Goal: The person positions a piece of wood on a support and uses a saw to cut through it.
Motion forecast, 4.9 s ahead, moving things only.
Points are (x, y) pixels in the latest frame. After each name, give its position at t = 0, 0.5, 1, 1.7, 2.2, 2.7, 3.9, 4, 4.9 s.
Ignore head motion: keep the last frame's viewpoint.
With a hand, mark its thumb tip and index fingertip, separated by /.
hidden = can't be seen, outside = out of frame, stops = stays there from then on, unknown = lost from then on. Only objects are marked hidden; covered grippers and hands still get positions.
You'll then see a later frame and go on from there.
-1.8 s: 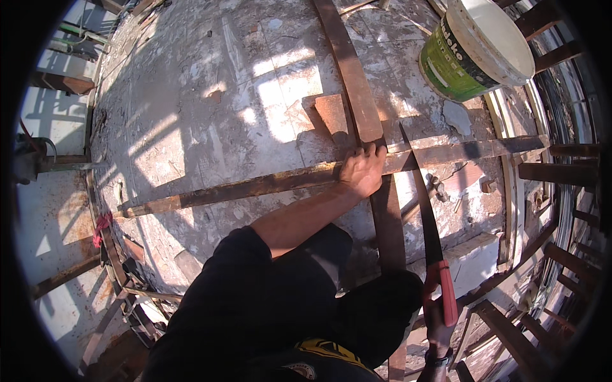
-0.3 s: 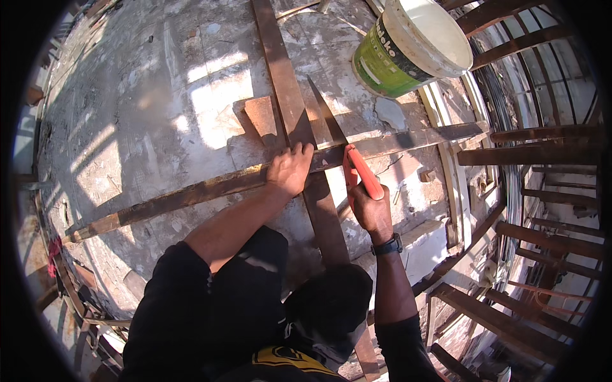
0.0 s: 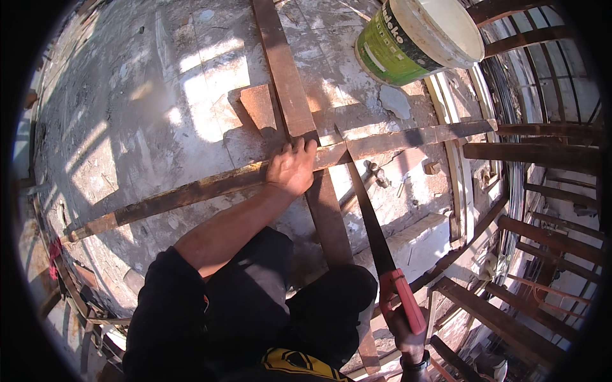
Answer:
hand saw with red handle: (379, 244) (372, 214) (357, 181) (365, 234) (377, 252) (376, 252) (357, 220) (378, 250) (379, 245)
long weathered wooden beam: (210, 187) (213, 188) (214, 187) (200, 183) (203, 177) (202, 174) (183, 190) (195, 182) (206, 193)
left hand: (301, 168)/(304, 153) (303, 168)/(305, 154) (302, 170)/(304, 151) (299, 165)/(293, 140) (305, 168)/(297, 141) (307, 165)/(294, 137) (306, 167)/(287, 137) (312, 166)/(294, 132) (301, 169)/(301, 150)
right hand: (386, 291)/(385, 287) (375, 258)/(375, 257) (369, 237)/(369, 236) (373, 284)/(373, 270) (380, 306)/(380, 296) (380, 292)/(380, 290) (368, 268)/(369, 264) (379, 289)/(379, 280) (386, 292)/(383, 286)

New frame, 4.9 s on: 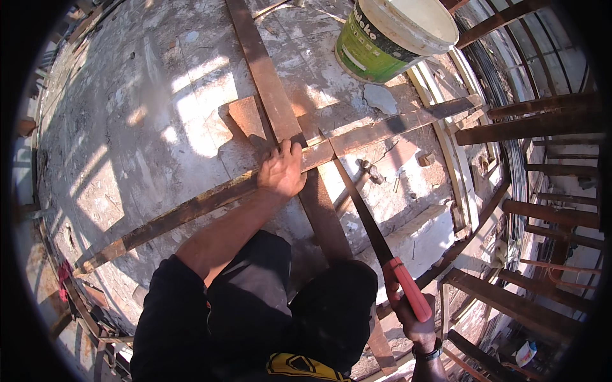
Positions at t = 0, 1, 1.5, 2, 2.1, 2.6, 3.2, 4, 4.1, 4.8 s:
hand saw with red handle: (377, 239) (363, 183) (364, 209) (433, 272) (429, 257) (419, 246) (425, 247) (428, 252) (424, 249) (422, 248)
long weathered wooden beam: (206, 202) (215, 198) (216, 191) (289, 150) (274, 138) (198, 184) (218, 193) (207, 179) (216, 173) (256, 150)
left hand: (295, 172)/(293, 154) (293, 172)/(287, 150) (298, 170)/(280, 147) (288, 164)/(280, 137) (276, 159)/(271, 130) (188, 207)/(173, 176) (271, 161)/(261, 156) (207, 197)/(192, 169) (204, 199)/(187, 169) (206, 195)/(187, 164)
right hand: (388, 285)/(385, 280) (363, 230)/(365, 236) (359, 262)/(360, 248) (383, 290)/(392, 296) (379, 279)/(393, 283) (368, 269)/(379, 267) (377, 257)/(380, 253) (375, 256)/(380, 252) (374, 258)/(380, 254) (375, 268)/(381, 265)

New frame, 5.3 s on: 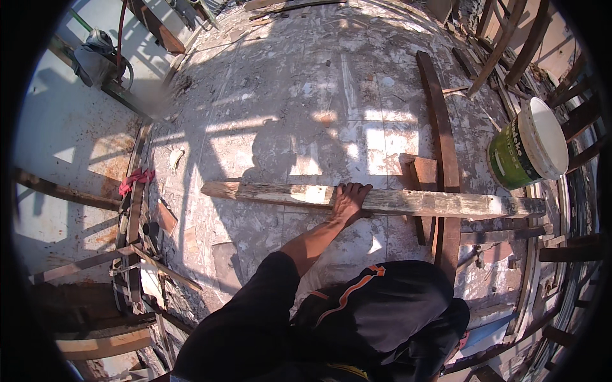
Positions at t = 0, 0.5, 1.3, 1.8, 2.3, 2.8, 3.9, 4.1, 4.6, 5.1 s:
hand saw with red handle: (486, 332) (483, 331) (480, 329) (492, 331) (492, 331) (492, 331) (489, 352) (513, 341) (485, 271) (466, 251)
long weathered wooden beam: (378, 201) (383, 199) (433, 211) (435, 223) (402, 224) (437, 219) (405, 214) (423, 213) (437, 217) (397, 213)
left hand: (368, 216)/(366, 185) (367, 215)/(366, 183) (420, 228)/(423, 198) (410, 241)/(412, 204) (406, 245)/(410, 209) (432, 239)/(434, 208) (438, 239)/(436, 205) (433, 235)/(432, 204) (436, 234)/(434, 199) (438, 235)/(434, 206)
right hand: (446, 329)/(452, 328) (443, 337)/(449, 337) (439, 338)/(443, 341) (485, 270)/(461, 255) (478, 258)/(455, 232) (493, 328)/(490, 320) (464, 350)/(468, 349) (466, 371)/(462, 367) (456, 328)/(459, 326) (448, 311)/(448, 307)

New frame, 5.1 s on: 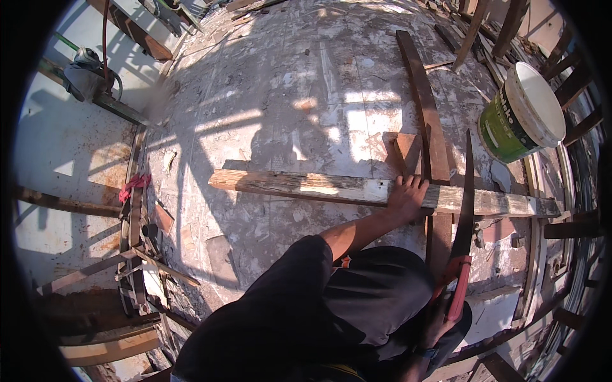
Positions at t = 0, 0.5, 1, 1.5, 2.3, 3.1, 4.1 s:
long weathered wooden beam: (387, 193) (418, 193) (416, 192) (394, 192) (393, 192) (394, 193) (412, 190)
left hand: (433, 214)/(426, 183) (434, 212)/(427, 179) (432, 212)/(424, 180) (436, 214)/(429, 182) (436, 214)/(430, 183) (436, 214)/(430, 182) (406, 207)/(421, 174)
right hand: (448, 295)/(448, 290) (441, 289)/(445, 286) (438, 287)/(442, 283) (447, 288)/(449, 285) (445, 288)/(449, 284) (443, 288)/(448, 284) (438, 274)/(447, 259)

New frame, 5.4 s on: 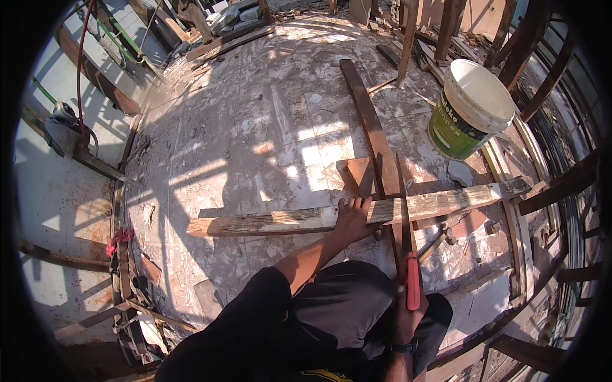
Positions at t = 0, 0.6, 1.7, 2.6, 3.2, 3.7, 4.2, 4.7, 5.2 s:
long weathered wooden beam: (361, 213) (380, 207) (352, 214) (349, 216) (348, 216) (360, 212) (363, 210) (362, 217) (365, 212)
left hand: (379, 228)/(369, 197) (377, 225)/(367, 195) (379, 226)/(369, 196) (381, 226)/(372, 198) (379, 228)/(370, 199) (374, 227)/(363, 198) (361, 225)/(366, 197) (365, 233)/(366, 205) (378, 227)/(367, 197)
right hand: (400, 288)/(404, 284) (389, 288)/(398, 288) (398, 291)/(403, 288) (407, 292)/(413, 282) (400, 293)/(407, 285) (392, 284)/(398, 283) (388, 267)/(395, 261) (389, 273)/(395, 266) (396, 287)/(403, 282)

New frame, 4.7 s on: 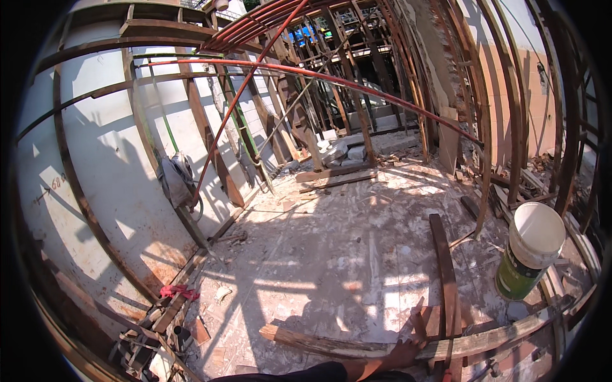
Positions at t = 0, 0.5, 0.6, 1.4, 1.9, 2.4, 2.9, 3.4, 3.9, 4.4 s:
hand saw with red handle: (448, 359) (453, 361) (450, 364) (447, 364) (451, 362) (452, 363) (454, 368) (462, 358) (454, 364) (450, 375)
long weathered wooden beam: (421, 350) (425, 346) (416, 350) (434, 346) (432, 347) (426, 350) (434, 351) (397, 363) (421, 351) (450, 348)
left hand: (420, 363)/(427, 341) (433, 359)/(429, 334) (431, 360)/(427, 336) (430, 359)/(425, 336) (431, 360)/(426, 336) (432, 362)/(426, 337) (430, 364)/(430, 337) (431, 365)/(428, 341) (442, 353)/(435, 337) (449, 340)/(441, 335)

